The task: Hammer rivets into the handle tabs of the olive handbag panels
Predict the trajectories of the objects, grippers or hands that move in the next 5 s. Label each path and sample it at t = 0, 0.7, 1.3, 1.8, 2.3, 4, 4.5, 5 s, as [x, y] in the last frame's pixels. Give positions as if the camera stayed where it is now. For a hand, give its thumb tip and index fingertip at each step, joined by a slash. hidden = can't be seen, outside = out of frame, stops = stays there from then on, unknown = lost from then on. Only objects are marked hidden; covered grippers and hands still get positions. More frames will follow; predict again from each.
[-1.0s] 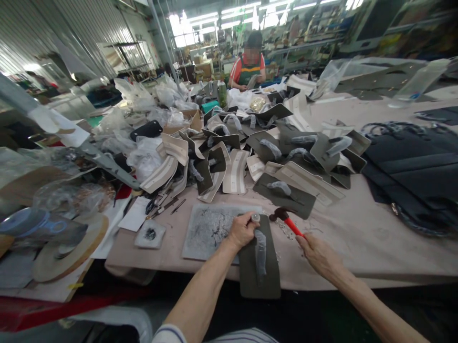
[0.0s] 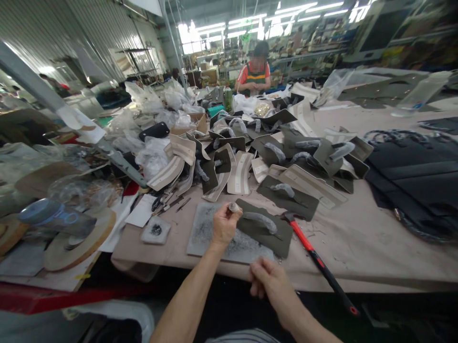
metal rivet setter: [233, 208] [240, 215] [247, 216] [249, 211] [250, 213] hidden hidden hidden
olive panel with wrapped handle: [260, 227] [259, 249] [260, 254] [264, 253] [264, 254] hidden hidden hidden
left hand: [241, 210]/[238, 206] [247, 218]/[245, 215] [256, 217]/[254, 217] stops
right hand: [253, 256]/[253, 267] [269, 251]/[276, 254] [268, 229]/[271, 228] [268, 227]/[270, 229] [288, 232]/[292, 227] unknown

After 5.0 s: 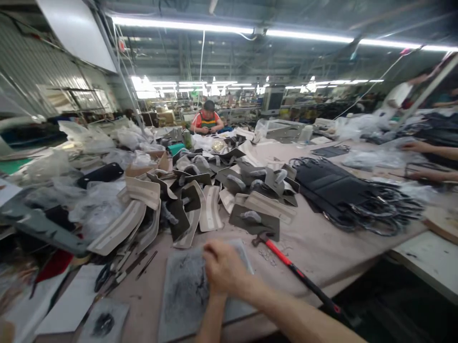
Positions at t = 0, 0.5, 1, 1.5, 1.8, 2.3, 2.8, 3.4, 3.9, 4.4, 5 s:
red and black claw hammer: [288, 263] [288, 263] [288, 263] [288, 263] [287, 261] [279, 235] [288, 234] [291, 264] stops
metal rivet setter: hidden [220, 249] [206, 255] [226, 250] [228, 249] [234, 251] [236, 252] [236, 252] [208, 240] [218, 250] [223, 248]
olive panel with wrapped handle: [254, 222] [246, 214] [251, 293] [251, 294] [252, 295] [252, 295] [252, 295] [252, 295] [257, 272] [248, 262] [247, 293]
right hand: [209, 253]/[207, 252] [252, 215]/[250, 215] [246, 281]/[244, 258] [255, 270]/[254, 259] [284, 263]/[287, 259] [275, 245]/[278, 255] [279, 242]/[284, 250] [261, 265]/[260, 256] [263, 263]/[265, 271] [251, 260]/[255, 260] [267, 267]/[269, 263]

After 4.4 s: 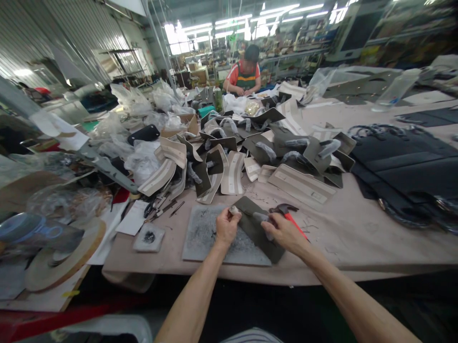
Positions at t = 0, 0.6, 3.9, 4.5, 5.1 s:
metal rivet setter: [233, 211] [239, 210] [234, 209] [233, 208] [223, 210]
olive panel with wrapped handle: [260, 227] [254, 250] hidden hidden hidden
olive panel with wrapped handle: [301, 186] [301, 186] [301, 186] [287, 180] [261, 257]
left hand: [241, 214]/[238, 212] [246, 212]/[244, 210] [236, 210]/[237, 209] [241, 208]/[237, 209] [231, 210]/[227, 206]
right hand: [265, 225]/[268, 227] [280, 235]/[283, 233] [251, 213]/[251, 207] [302, 170]/[298, 176] [271, 250]/[269, 247]

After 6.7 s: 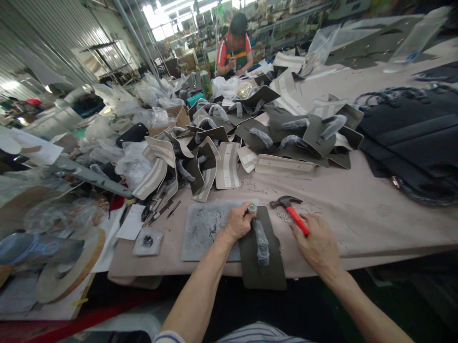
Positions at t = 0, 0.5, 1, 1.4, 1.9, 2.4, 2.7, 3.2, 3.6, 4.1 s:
red and black claw hammer: [304, 229] [304, 204] [338, 202] [297, 222] [309, 230] [309, 230] [309, 230] [309, 230] [309, 230] [305, 226]
metal rivet setter: [252, 209] [250, 209] [251, 210] [251, 212] [237, 202] [218, 201] [227, 205] [236, 204] [239, 206] [241, 207]
olive panel with wrapped handle: [261, 248] [261, 248] [261, 248] [261, 248] [260, 248] [261, 231] [263, 226] [259, 249] stops
left hand: [253, 215]/[257, 212] [252, 215]/[256, 214] [252, 216]/[256, 215] [252, 216]/[256, 215] [245, 206]/[244, 206] [227, 202]/[225, 201] [236, 207]/[234, 207] [245, 206]/[243, 206] [247, 209]/[244, 205] [248, 209]/[248, 209]
right hand: [291, 227]/[294, 221] [298, 218]/[302, 227] [308, 215]/[311, 224] [296, 224]/[301, 230] [262, 232]/[263, 228] [242, 274]/[244, 289] [265, 204]/[263, 205] [265, 224]/[271, 232] [274, 223]/[275, 227] [303, 227]/[306, 226]

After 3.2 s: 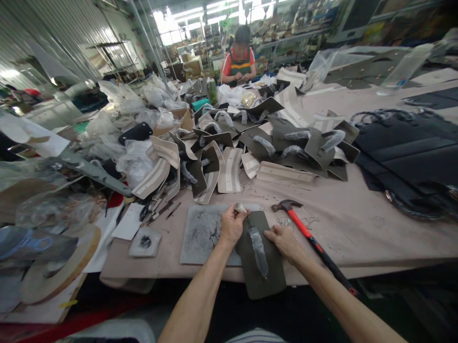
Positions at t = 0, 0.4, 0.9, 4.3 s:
metal rivet setter: [239, 209] [242, 211] [243, 212] [222, 222]
left hand: [247, 211]/[245, 210] [249, 213]/[246, 210] [251, 214]/[250, 214] [232, 220]/[228, 219]
right hand: [266, 230]/[272, 238] [274, 229]/[275, 233] [302, 235]/[305, 233] [255, 209]/[254, 214]

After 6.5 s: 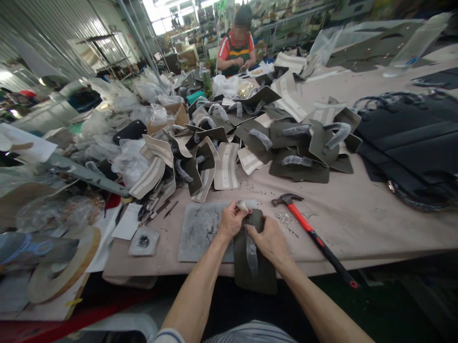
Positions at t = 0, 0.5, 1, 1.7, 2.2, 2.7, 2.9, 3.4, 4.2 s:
red and black claw hammer: [311, 231] [311, 231] [311, 231] [300, 220] [340, 209] [297, 227] [304, 236] stops
metal rivet setter: [241, 206] [244, 207] [247, 210] [250, 215] [251, 213] [250, 217] [250, 216] [213, 188] [244, 214]
left hand: [250, 209]/[247, 208] [252, 212]/[249, 211] [251, 217]/[252, 216] [251, 220]/[254, 220] [251, 221]/[255, 221] [252, 221]/[255, 221] [252, 221]/[254, 220] [228, 191]/[225, 188] [250, 218]/[249, 216]
right hand: [251, 225]/[263, 219] [250, 235]/[263, 218] [255, 229]/[264, 218] [295, 226]/[297, 236] [299, 223]/[304, 233] [291, 226]/[294, 228] [270, 241]/[258, 229] [255, 235]/[259, 231] [281, 237]/[286, 229]

